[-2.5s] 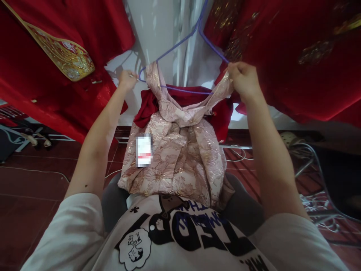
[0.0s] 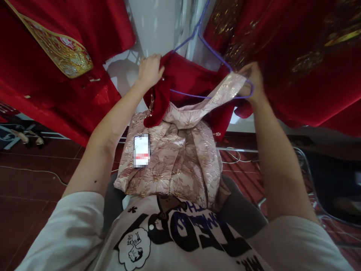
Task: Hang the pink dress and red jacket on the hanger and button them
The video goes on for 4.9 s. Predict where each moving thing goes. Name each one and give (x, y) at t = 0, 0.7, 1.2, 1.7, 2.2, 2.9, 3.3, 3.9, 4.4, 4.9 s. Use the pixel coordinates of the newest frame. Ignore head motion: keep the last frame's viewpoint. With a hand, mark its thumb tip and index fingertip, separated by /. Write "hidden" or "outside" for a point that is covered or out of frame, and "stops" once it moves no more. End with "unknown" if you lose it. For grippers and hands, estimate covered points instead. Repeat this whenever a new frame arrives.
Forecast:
pink brocade dress: (175, 149) (175, 149) (176, 150) (175, 151) (173, 156) stops
left hand: (162, 67)/(165, 65) (162, 72)/(161, 63) (164, 67)/(157, 67) (156, 87)/(161, 67) (177, 101)/(180, 95) (180, 98)/(184, 95) (183, 100)/(184, 98) (182, 101)/(187, 101) (178, 106)/(187, 105) (154, 105)/(159, 103)
right hand: (233, 82)/(242, 74) (245, 74)/(250, 77) (186, 92)/(195, 95) (196, 90)/(201, 85) (180, 93)/(185, 89) (183, 96)/(184, 90) (182, 95)/(185, 91) (181, 98)/(185, 88) (207, 108)/(210, 93) (181, 121)/(184, 105)

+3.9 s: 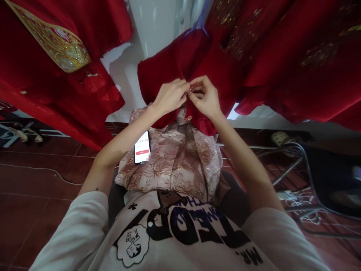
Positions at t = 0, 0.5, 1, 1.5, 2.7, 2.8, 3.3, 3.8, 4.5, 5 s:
left hand: (183, 97)/(188, 96) (179, 102)/(188, 100) (154, 101)/(159, 99) (161, 103)/(165, 99) (161, 105)/(164, 101) (161, 105)/(164, 102) (150, 124)/(155, 119) (153, 123)/(158, 118) (165, 126)/(164, 124) (166, 125)/(165, 123)
right hand: (182, 93)/(186, 83) (208, 103)/(211, 87) (182, 117)/(185, 101) (160, 103)/(168, 90) (166, 99)/(166, 93) (167, 101)/(166, 94) (189, 113)/(187, 113) (183, 122)/(188, 119) (166, 124)/(173, 123) (167, 123)/(173, 122)

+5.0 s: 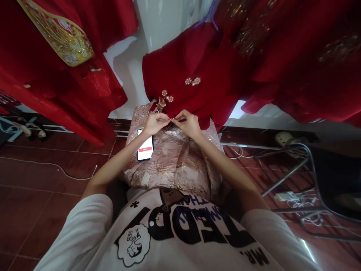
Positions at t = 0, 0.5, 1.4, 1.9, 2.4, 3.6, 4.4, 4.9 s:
left hand: (169, 122)/(168, 120) (167, 121)/(170, 120) (168, 123)/(166, 120) (169, 120)/(167, 118) (161, 114)/(163, 114) (171, 122)/(168, 120) stops
right hand: (171, 120)/(177, 119) (172, 120)/(176, 119) (176, 121)/(174, 122) (175, 124)/(170, 122) (187, 109)/(184, 108) (175, 125)/(174, 120) (172, 126)/(172, 122) (172, 126)/(171, 122)

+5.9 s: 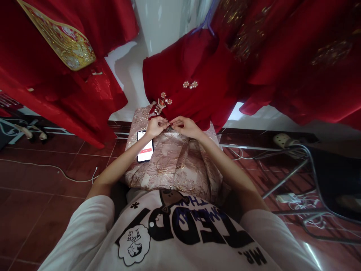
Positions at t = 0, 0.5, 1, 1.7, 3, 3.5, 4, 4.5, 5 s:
pink brocade dress: (175, 154) (175, 154) (175, 154) (175, 154) (175, 154) (179, 144) stops
red velvet jacket: (190, 83) (190, 83) (191, 83) (190, 82) (190, 81) (197, 72) (197, 78) (194, 86) (194, 86)
left hand: (168, 125)/(167, 124) (173, 128)/(173, 126) (166, 115)/(168, 112) (169, 98)/(172, 99) (184, 86)/(174, 89) (163, 62)/(157, 58) (166, 59)/(156, 64) (161, 54)/(148, 66) (145, 84)/(146, 91)
right hand: (172, 128)/(171, 124) (172, 131)/(174, 122) (175, 129)/(175, 124) (176, 131)/(175, 129) (191, 60)/(202, 57) (222, 71)/(230, 70) (241, 71)/(237, 80) (244, 72)/(240, 71) unknown

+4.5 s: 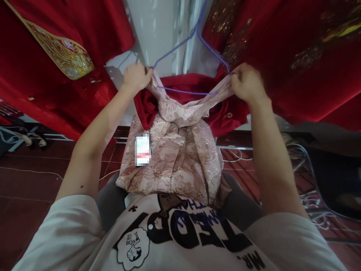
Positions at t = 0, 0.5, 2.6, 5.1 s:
red velvet jacket: (186, 89) (186, 89) (186, 89) (177, 86)
left hand: (156, 64)/(144, 74) (142, 91)/(143, 97) (178, 101)/(184, 103) (171, 45)/(168, 48)

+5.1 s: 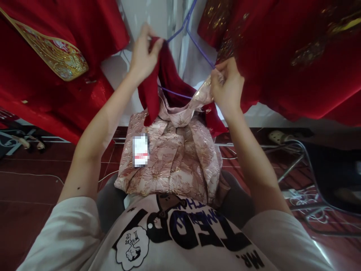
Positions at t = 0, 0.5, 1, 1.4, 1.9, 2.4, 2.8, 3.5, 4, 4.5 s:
red velvet jacket: (172, 84) (178, 81) (181, 80) (189, 77) (183, 79) (185, 84) (184, 84) (184, 83) (185, 82) (187, 86)
left hand: (166, 41)/(163, 44) (173, 71)/(163, 69) (172, 67)/(162, 69) (169, 76)/(164, 72) (172, 83)/(166, 77) (184, 98)/(183, 88) (179, 97)/(180, 91) (182, 100)/(183, 99) (187, 95)/(187, 97) (158, 101)/(160, 100)

